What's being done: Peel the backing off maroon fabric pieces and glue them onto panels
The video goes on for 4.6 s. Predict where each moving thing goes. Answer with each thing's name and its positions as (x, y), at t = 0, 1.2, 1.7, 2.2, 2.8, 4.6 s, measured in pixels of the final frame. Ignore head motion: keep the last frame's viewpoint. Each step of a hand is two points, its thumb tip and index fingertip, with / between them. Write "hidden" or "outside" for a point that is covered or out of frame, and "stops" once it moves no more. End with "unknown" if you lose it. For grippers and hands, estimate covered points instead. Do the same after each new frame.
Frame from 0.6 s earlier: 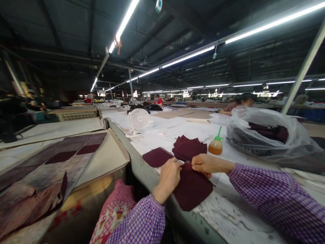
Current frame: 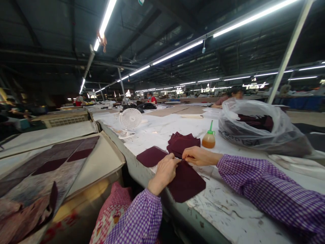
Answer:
maroon fabric piece: (151, 157) (151, 157) (151, 157) (151, 157) (151, 157) (160, 173)
left hand: (176, 164)/(180, 166) (174, 166)/(178, 167) (164, 168)/(168, 169) (163, 169)/(166, 170) (156, 167)/(160, 169) (171, 175)/(174, 172)
right hand: (187, 159)/(185, 161) (187, 163)/(180, 166) (189, 165)/(179, 167) (185, 164)/(169, 167) (181, 164)/(162, 168) (179, 148)/(178, 148)

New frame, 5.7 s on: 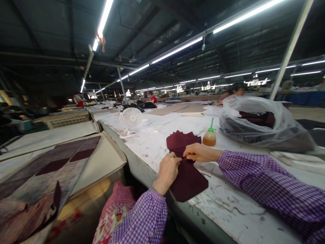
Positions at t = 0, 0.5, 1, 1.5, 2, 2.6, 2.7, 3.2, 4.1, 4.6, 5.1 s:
maroon fabric piece: (188, 182) (188, 182) (188, 181) (185, 178) (173, 168) (180, 164) (177, 165) (172, 152) (163, 157) (167, 157) (170, 159)
left hand: (178, 162)/(183, 164) (178, 162)/(183, 164) (177, 164)/(183, 165) (173, 158)/(179, 154) (159, 152)/(160, 148) (192, 183)/(200, 187) (201, 193)/(212, 190) (181, 166)/(180, 156) (177, 162)/(175, 167) (176, 161)/(177, 167) (178, 165)/(175, 163)
right hand: (187, 157)/(185, 158) (187, 159)/(188, 161) (192, 157)/(184, 159) (186, 155)/(184, 153) (182, 163)/(177, 155) (188, 154)/(185, 147) (188, 154)/(185, 148) (178, 155)/(177, 146) (177, 167)/(178, 164) (181, 165)/(179, 170) (179, 161)/(179, 165)

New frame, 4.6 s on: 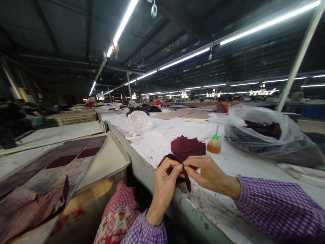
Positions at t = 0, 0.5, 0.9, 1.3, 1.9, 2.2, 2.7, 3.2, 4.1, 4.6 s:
maroon fabric piece: (174, 159) (176, 161) (177, 162) (176, 166) (160, 157) (150, 166) (142, 164) (144, 153) (177, 159) (186, 171)
maroon fabric piece: hidden (188, 180) (186, 180) (187, 182) (182, 153) (174, 161) (185, 142) (177, 143) (166, 143) (166, 143)
left hand: (182, 164)/(183, 169) (183, 167)/(180, 165) (181, 167)/(180, 166) (180, 168)/(181, 169) (151, 159)/(151, 160) (143, 160)/(143, 157) (134, 155)/(130, 153) (142, 152)/(141, 150) (172, 158)/(175, 152) (179, 181)/(184, 179)
right hand: (187, 168)/(184, 173) (185, 164)/(184, 167) (187, 166)/(186, 172) (186, 170)/(186, 175) (190, 156)/(193, 157) (189, 152)/(192, 152) (183, 139)/(188, 144) unknown

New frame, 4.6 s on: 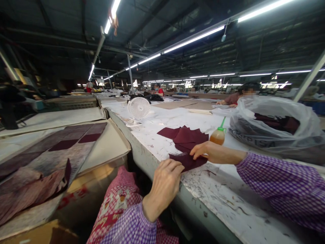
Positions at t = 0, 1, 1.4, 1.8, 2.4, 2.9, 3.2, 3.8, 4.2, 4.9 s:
maroon fabric piece: (188, 161) (195, 175) (196, 177) (195, 177) (193, 176) (193, 178) (193, 178) (193, 179) (193, 179) (186, 152)
left hand: (181, 171)/(186, 169) (184, 156)/(186, 155) (184, 157)/(187, 159) (184, 157)/(185, 161) (175, 160)/(178, 161) (174, 160)/(175, 162) (174, 161)/(174, 164) (169, 162)/(169, 163) (166, 162)/(169, 165) (169, 165)/(171, 159)
right hand: (201, 155)/(193, 162) (196, 154)/(192, 154) (197, 155)/(192, 157) (201, 160)/(188, 159) (193, 161)/(185, 161) (192, 162)/(177, 160) (194, 161)/(176, 160) (191, 161)/(172, 160) (189, 161)/(170, 162) (185, 143)/(181, 140)

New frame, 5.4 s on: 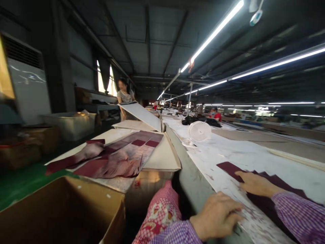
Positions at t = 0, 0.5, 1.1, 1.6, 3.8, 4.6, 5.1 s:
maroon fabric piece: (230, 169) (229, 168) (238, 182) hidden outside stops
glue bottle with green nozzle: outside outside outside outside outside outside (316, 224)
left hand: (243, 222)/(248, 211) (243, 217)/(251, 213) (235, 187)/(227, 181) unknown

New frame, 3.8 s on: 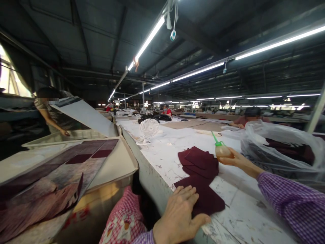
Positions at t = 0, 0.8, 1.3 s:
glue bottle with green nozzle: (224, 153) (206, 167) (202, 172)
left hand: (211, 220)/(201, 195) (208, 211)/(200, 194) (211, 214)/(203, 197)
right hand: (219, 160)/(215, 150) (208, 169)/(201, 162) (205, 173)/(196, 165)

